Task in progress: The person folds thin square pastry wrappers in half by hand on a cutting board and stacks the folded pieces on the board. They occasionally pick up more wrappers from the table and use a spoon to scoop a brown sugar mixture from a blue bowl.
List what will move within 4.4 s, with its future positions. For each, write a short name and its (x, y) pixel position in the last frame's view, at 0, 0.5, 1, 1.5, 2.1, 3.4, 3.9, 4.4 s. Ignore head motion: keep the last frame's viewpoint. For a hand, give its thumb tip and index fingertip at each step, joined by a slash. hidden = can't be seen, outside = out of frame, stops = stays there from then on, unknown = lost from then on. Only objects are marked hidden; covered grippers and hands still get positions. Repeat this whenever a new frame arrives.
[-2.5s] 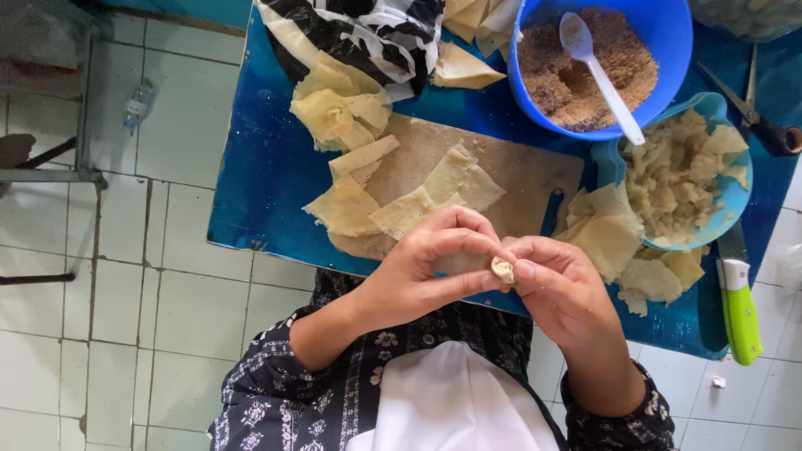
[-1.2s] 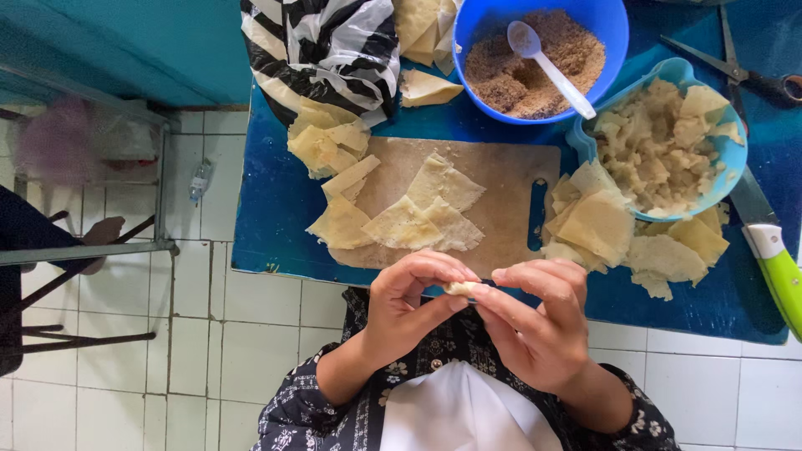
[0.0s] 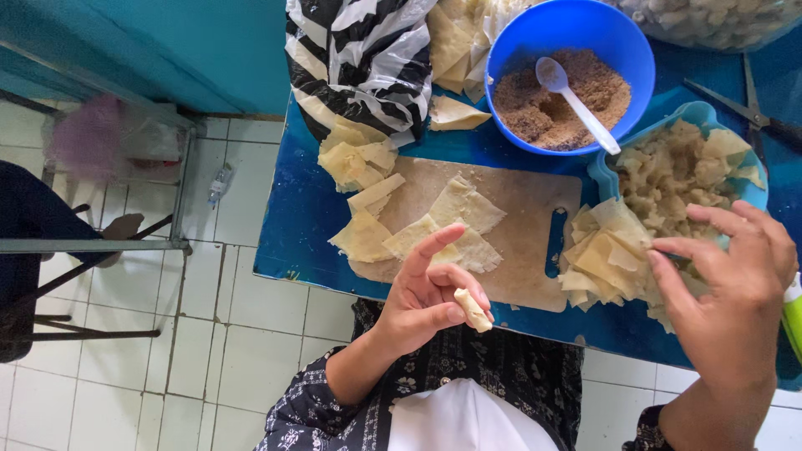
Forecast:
thin pastry wrapper: (411, 239) (411, 239) (411, 239) (411, 239) (411, 239) (411, 239) (411, 239) (437, 245)
left hand: (457, 311)/(458, 226) (462, 310)/(460, 225) (463, 311)/(462, 228) (464, 307)/(461, 224) (468, 313)/(461, 224) (410, 269)/(373, 197) (419, 231)/(410, 205) (415, 247)/(410, 240)
right hand: (661, 264)/(667, 255) (602, 317)/(589, 307) (520, 337)/(492, 316) (521, 327)/(496, 311) (515, 327)/(492, 320) outside (561, 212)/(569, 197) (497, 266)/(506, 261)

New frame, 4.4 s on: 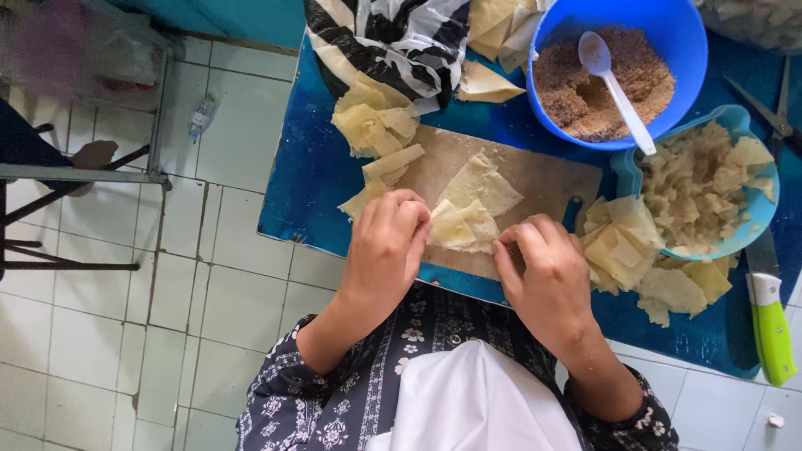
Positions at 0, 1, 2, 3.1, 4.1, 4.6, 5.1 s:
white plastic spoon: (615, 90) (615, 90) (600, 63) (573, 274) (659, 84) (612, 124) (612, 124)
thin pastry wrapper: (481, 231) (562, 264) (524, 264) (495, 259) (507, 262) (502, 264) (498, 261)
thin pastry wrapper: (449, 227) (393, 211) stops
left hand: (422, 221)/(418, 215) (529, 289)/(526, 274) (490, 269)/(484, 262) (471, 265)/(468, 238) (487, 271)/(492, 250) (486, 278)/(486, 263) (485, 280)/(490, 252)
right hand: (498, 246)/(508, 243) (688, 270)/(695, 258) (608, 48)/(599, 58) (628, 284)/(603, 275) (681, 104)/(687, 96) (522, 278)/(533, 269) (511, 275)/(520, 262)

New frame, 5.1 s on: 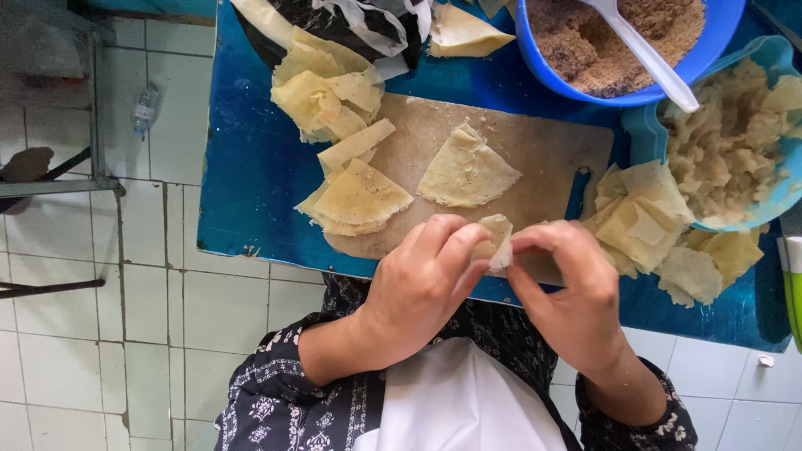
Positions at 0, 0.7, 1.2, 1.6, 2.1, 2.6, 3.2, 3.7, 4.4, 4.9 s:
left hand: (481, 267)/(485, 234) (465, 281)/(487, 253) (471, 269)/(481, 249) (461, 267)/(478, 243) (467, 267)/(466, 251) (463, 269)/(471, 244) (465, 276)/(466, 251) (473, 281)/(493, 256) (394, 188)/(378, 138) (436, 178)/(419, 163)
right hand: (510, 258)/(520, 242) (510, 279)/(501, 254) (500, 256)/(508, 250) (509, 269)/(504, 249) (495, 268)/(496, 254) (486, 271)/(487, 252) (486, 277)/(489, 264) (497, 274)/(500, 249) unknown

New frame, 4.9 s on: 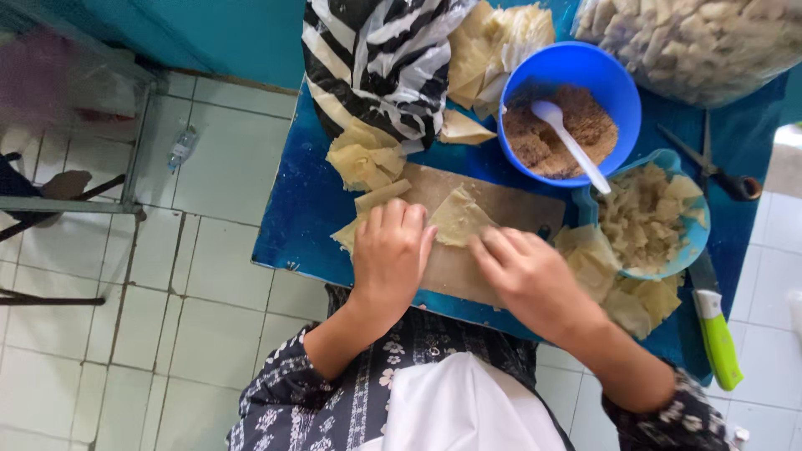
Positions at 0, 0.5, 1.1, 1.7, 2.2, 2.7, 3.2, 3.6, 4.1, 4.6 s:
white plastic spoon: (569, 143) (569, 143) (555, 128) (589, 116) (527, 241) (520, 247) (577, 137) (564, 142) stops
left hand: (434, 231)/(423, 219) (445, 225)/(438, 212) (440, 227)/(442, 201) (440, 231)/(439, 194) (441, 234)/(436, 194) (447, 236)/(443, 194) (451, 237)/(451, 222) (452, 237)/(450, 220) (448, 242)/(456, 221) (439, 247)/(452, 221)
right hand: (498, 267)/(482, 236) (531, 233)/(520, 204) (544, 146)/(550, 145) (651, 106)/(628, 108) (584, 243)/(573, 242) (571, 258)/(564, 254) (607, 166)/(627, 147) (483, 238)/(489, 228) (470, 238)/(473, 225) (489, 250)/(471, 231)

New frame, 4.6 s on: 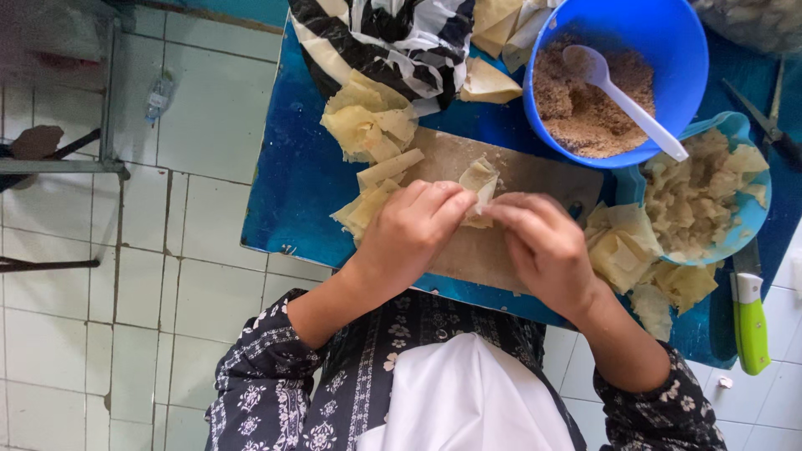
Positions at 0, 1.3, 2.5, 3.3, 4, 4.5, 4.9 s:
thin pastry wrapper: (477, 192) (481, 182) (487, 176) (487, 152) (475, 225) (464, 213) (736, 40)
left hand: (454, 223)/(471, 194) (460, 208)/(465, 201) (460, 207)/(485, 172) (462, 174)/(464, 167) (453, 256)/(467, 219) (445, 218)/(445, 171) (329, 207)/(304, 168)
right hand: (510, 226)/(492, 206) (488, 211)/(493, 200) (490, 206)/(486, 186) (494, 185)/(491, 166) (489, 249)/(482, 224) (482, 231)/(478, 202) (749, 89)/outside

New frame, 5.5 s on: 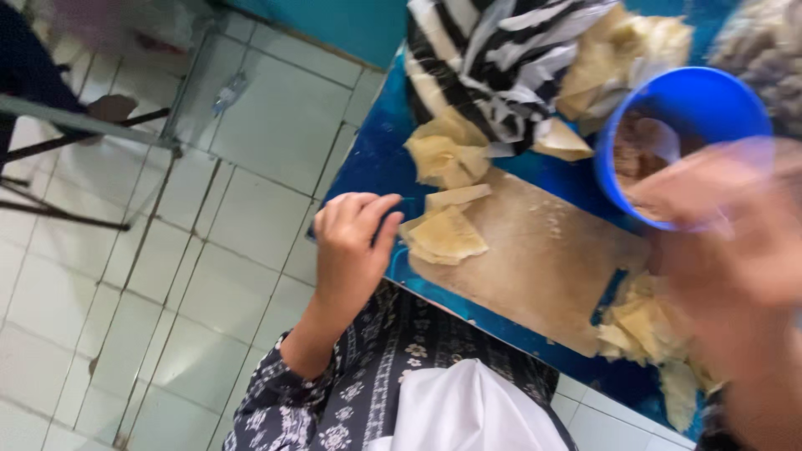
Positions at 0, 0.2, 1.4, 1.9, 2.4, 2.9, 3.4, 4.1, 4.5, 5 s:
white plastic spoon: (664, 153) (664, 153) (673, 180) (686, 155) (653, 238) (542, 322) (708, 193) (692, 204) stops
thin pastry wrapper: (446, 234) (435, 237) (517, 290) (517, 290) (517, 291) (520, 296) (524, 302) (517, 287) stops
left hand: (399, 220)/(394, 201) (417, 244)/(408, 216) (486, 286)/(472, 279) (484, 277)/(477, 273) (486, 281)/(488, 264) (488, 286)/(494, 259) (502, 285)/(509, 267) (504, 291)/(503, 283) (503, 292)/(507, 280) (485, 306)/(506, 287)
right hand: (578, 260)/(574, 232) (485, 277)/(467, 246) (684, 191)/(693, 183) (760, 155)/(714, 156) (763, 280)/(712, 274) (563, 378)/(563, 362) (713, 247)/(720, 245) (544, 296)/(550, 289) (536, 293)/(545, 286) (526, 302)/(528, 291)

